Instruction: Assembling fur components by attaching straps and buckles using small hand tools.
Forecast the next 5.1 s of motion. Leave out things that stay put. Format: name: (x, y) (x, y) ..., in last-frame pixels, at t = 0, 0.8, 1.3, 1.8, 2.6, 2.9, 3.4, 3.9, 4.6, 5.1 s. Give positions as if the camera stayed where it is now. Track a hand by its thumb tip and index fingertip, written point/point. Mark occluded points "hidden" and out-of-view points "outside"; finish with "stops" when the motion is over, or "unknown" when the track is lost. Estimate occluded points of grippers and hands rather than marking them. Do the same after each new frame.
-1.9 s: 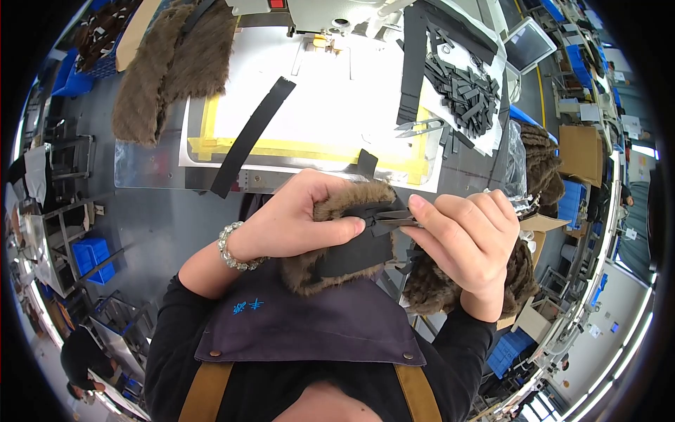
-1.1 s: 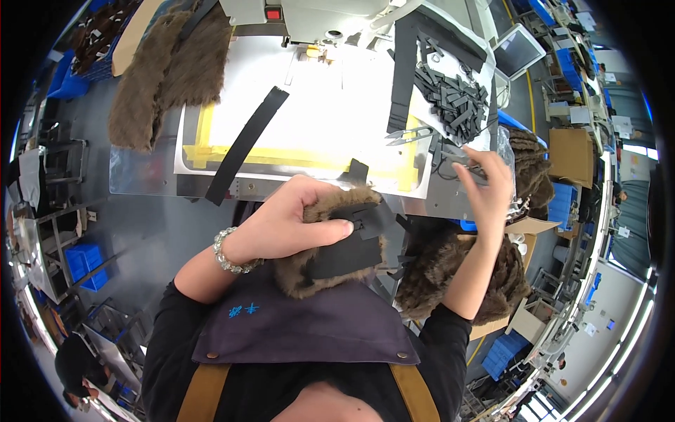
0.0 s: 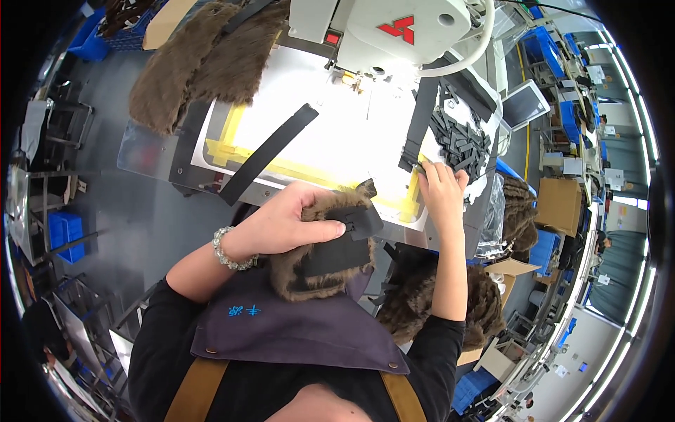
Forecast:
brown fur piece with black backing and buckle: (327, 248) (334, 250) (335, 252) (335, 255) (334, 257) (334, 259) (334, 259) (335, 259) (340, 255) (353, 242)
silver thread snips: (420, 168) (401, 226) (389, 230) (388, 235) (387, 239) (387, 241) (388, 241) (388, 243) (412, 238) (419, 234)
left hand: (343, 230)/(362, 208) (356, 232)/(379, 208) (353, 240)/(376, 217) (352, 245)/(374, 220) (348, 248)/(369, 224) (350, 251)/(371, 226) unknown
right hand: (423, 176)/(427, 165) (405, 242)/(403, 202) (403, 249)/(398, 213) (402, 242)/(394, 220) (402, 238)/(390, 231) (399, 237)/(394, 237) (398, 251)/(399, 230) (394, 251)/(396, 232) (402, 245)/(415, 214) (385, 224)/(389, 221)

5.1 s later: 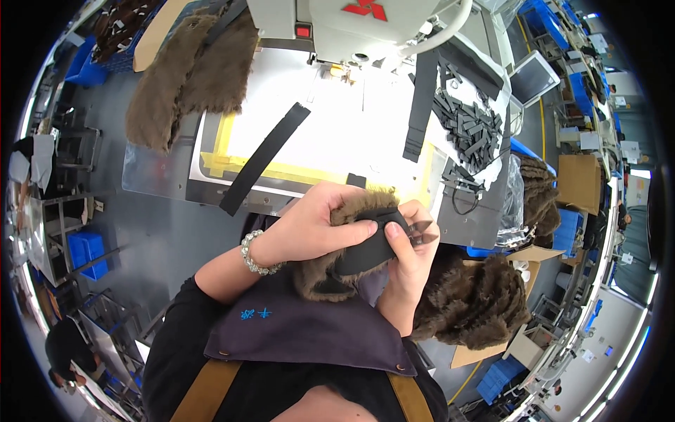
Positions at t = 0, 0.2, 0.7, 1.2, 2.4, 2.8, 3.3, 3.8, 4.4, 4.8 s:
brown fur piece with black backing and buckle: (353, 245) (350, 254) (342, 254) (337, 264) (336, 270) (337, 272) (336, 274) (337, 275) (335, 275) (341, 276)
silver thread snips: (422, 233) (417, 241) (392, 252) (379, 262) (372, 269) (380, 272) (371, 269) (372, 268) (370, 266) (388, 268)
short black strap piece: (356, 181) (375, 204) (362, 206) (367, 219) (357, 223) (356, 224) (355, 226) (355, 225) (355, 226) (362, 227)
left hand: (373, 229)/(386, 212) (358, 252)/(372, 228) (348, 256)/(359, 233) (351, 262)/(363, 241) (353, 271)/(367, 246) (352, 272)/(365, 251) (348, 279)/(362, 249) (347, 277)/(360, 252) (349, 279)/(362, 247) (354, 285)/(368, 259)
right hand: (385, 223)/(391, 219) (383, 233)/(387, 235) (378, 254)/(402, 230) (375, 268)/(393, 245) (368, 269)/(382, 259) (374, 272)/(392, 262) (376, 272)/(388, 259) (378, 276)/(389, 262) (377, 271)/(384, 258) (382, 269)/(400, 258)

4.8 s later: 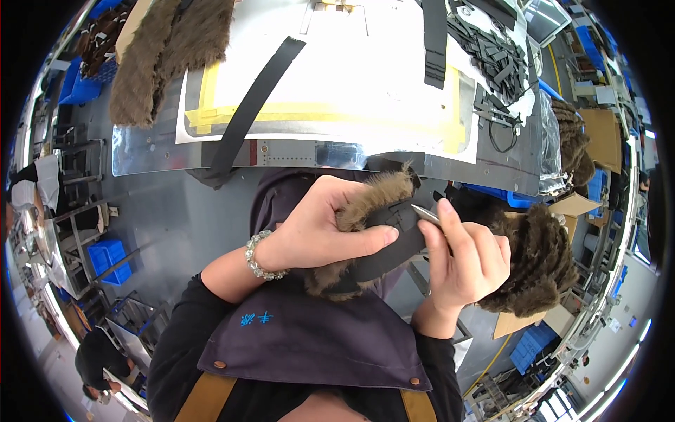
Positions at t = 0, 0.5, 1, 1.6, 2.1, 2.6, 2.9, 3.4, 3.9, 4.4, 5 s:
brown fur piece with black backing and buckle: (367, 232) (379, 231) (392, 236) (389, 242) (386, 215) (379, 208) (360, 192) (328, 146) (293, 161) (351, 218) (346, 227)
silver thread snips: (428, 216) (428, 218) (440, 225) (443, 233) (458, 219) (446, 191) (466, 194) (425, 152) (447, 221) (425, 231) (401, 228)
short black strap piece: (388, 164) (401, 160) (410, 163) (422, 163) (425, 148) (402, 139) (402, 130) hidden hidden hidden hidden
left hand: (386, 242)/(400, 207) (403, 229)/(422, 198) (412, 238)/(428, 208) (413, 243)/(427, 214) (399, 205)/(412, 173) (397, 221)/(414, 187) (365, 184)/(378, 163) (329, 121)/(336, 109) (287, 142)/(294, 108) (351, 211)/(368, 185) (355, 218)/(370, 187)
right hand: (420, 219)/(444, 200) (420, 224)/(447, 203) (432, 228)/(459, 211) (429, 235)/(457, 219) (424, 196)/(427, 195) (443, 213)/(419, 158) (447, 192)/(423, 172) (404, 129)/(387, 131) (437, 196)/(417, 195) (399, 234)/(428, 188) (390, 231)/(415, 202)

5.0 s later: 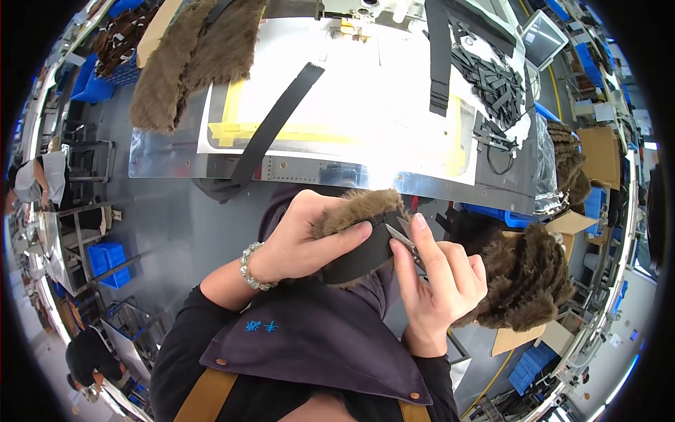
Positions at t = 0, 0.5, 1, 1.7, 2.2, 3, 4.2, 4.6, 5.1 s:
brown fur piece with black backing and buckle: (359, 238) (356, 236) (355, 239) (358, 240) (360, 240) (361, 240) (247, 171) (245, 169) (292, 170)
silver thread snips: (407, 241) (402, 239) (402, 239) (396, 242) (408, 238) (403, 243) (353, 196) (410, 254) (526, 93)
short black strap piece: hidden hidden hidden hidden hidden hidden (349, 193) (392, 243) (495, 85)
left hand: (367, 230)/(380, 204) (365, 228)/(378, 205) (364, 233)/(370, 217) (369, 233)/(372, 223) (370, 234)/(375, 222) (369, 235)/(375, 218) (229, 156)/(232, 156) (229, 146)/(234, 146) (284, 153)/(290, 140)
right hand: (397, 244)/(420, 217) (399, 246)/(417, 220) (395, 243)/(418, 215) (391, 244)/(413, 221) (403, 242)/(426, 219) (399, 247)/(418, 221) (349, 199)/(359, 194) (410, 246)/(408, 235) (519, 93)/(516, 77)

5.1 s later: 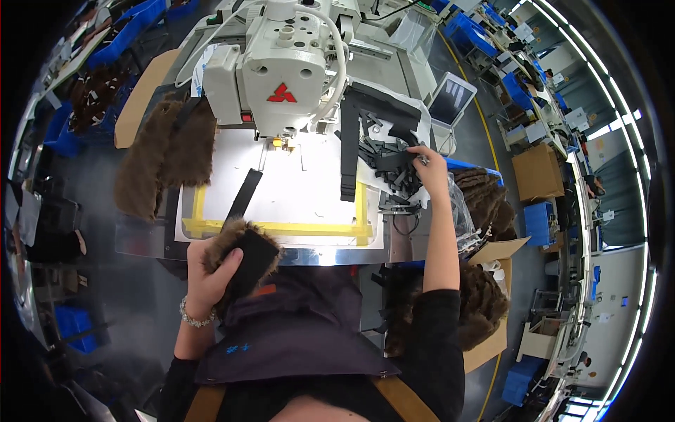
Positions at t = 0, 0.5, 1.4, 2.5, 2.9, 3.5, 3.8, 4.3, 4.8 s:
brown fur piece with black backing and buckle: (245, 258) (276, 265) (294, 264) (292, 278) (294, 279) (296, 267) (289, 270) (279, 268) (281, 270)
silver thread snips: (423, 159) (404, 212) (323, 222) (327, 244) (329, 240) (337, 227) (339, 234) (331, 247) (322, 261)
left hand: (239, 249)/(242, 240) (275, 254)/(277, 247) (290, 254)/(291, 252) (286, 278)/(295, 272) (288, 280)/(299, 275) (302, 267)/(326, 246) (300, 269)/(319, 256) (287, 259)/(299, 246) (287, 258)/(294, 251)
right hand: (417, 161)/(413, 148) (408, 223)/(405, 191) (316, 230)/(311, 215) (298, 269)/(320, 264) (295, 267)/(312, 261) (312, 250)/(329, 230) (304, 249)/(330, 235) (326, 264)/(327, 243) (319, 272)/(318, 239)

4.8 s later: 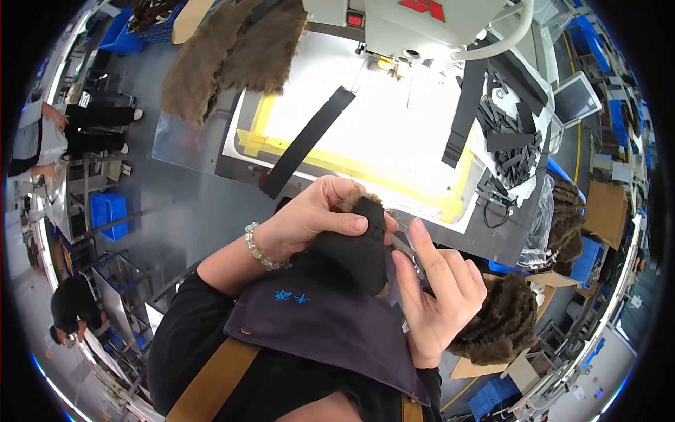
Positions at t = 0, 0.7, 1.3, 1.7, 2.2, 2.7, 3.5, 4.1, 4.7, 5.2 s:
brown fur piece with black backing and buckle: (353, 241) (366, 242) (366, 241) (368, 246) (375, 249) (366, 249) (358, 274) (439, 245) (420, 227) (406, 246)
silver thread snips: (408, 249) (408, 253) (406, 251) (410, 253) (408, 251) (400, 241) (420, 287) (472, 270) (468, 225) (450, 243)
left hand: (367, 229)/(377, 219) (382, 229)/(351, 212) (387, 234)/(348, 206) (392, 234)/(361, 215) (392, 230)/(407, 226) (381, 231)/(395, 226) (367, 274)/(387, 256) (395, 258)/(413, 260) (397, 223)/(409, 221) (406, 248)/(389, 231)
right hand: (397, 255)/(417, 222) (403, 257)/(423, 226) (407, 262)/(423, 228) (407, 261)/(427, 230) (406, 258)/(428, 237) (415, 274)/(416, 235) (378, 306)/(407, 245) (438, 258)/(449, 246) (450, 230)/(455, 209) (412, 240)/(426, 242)

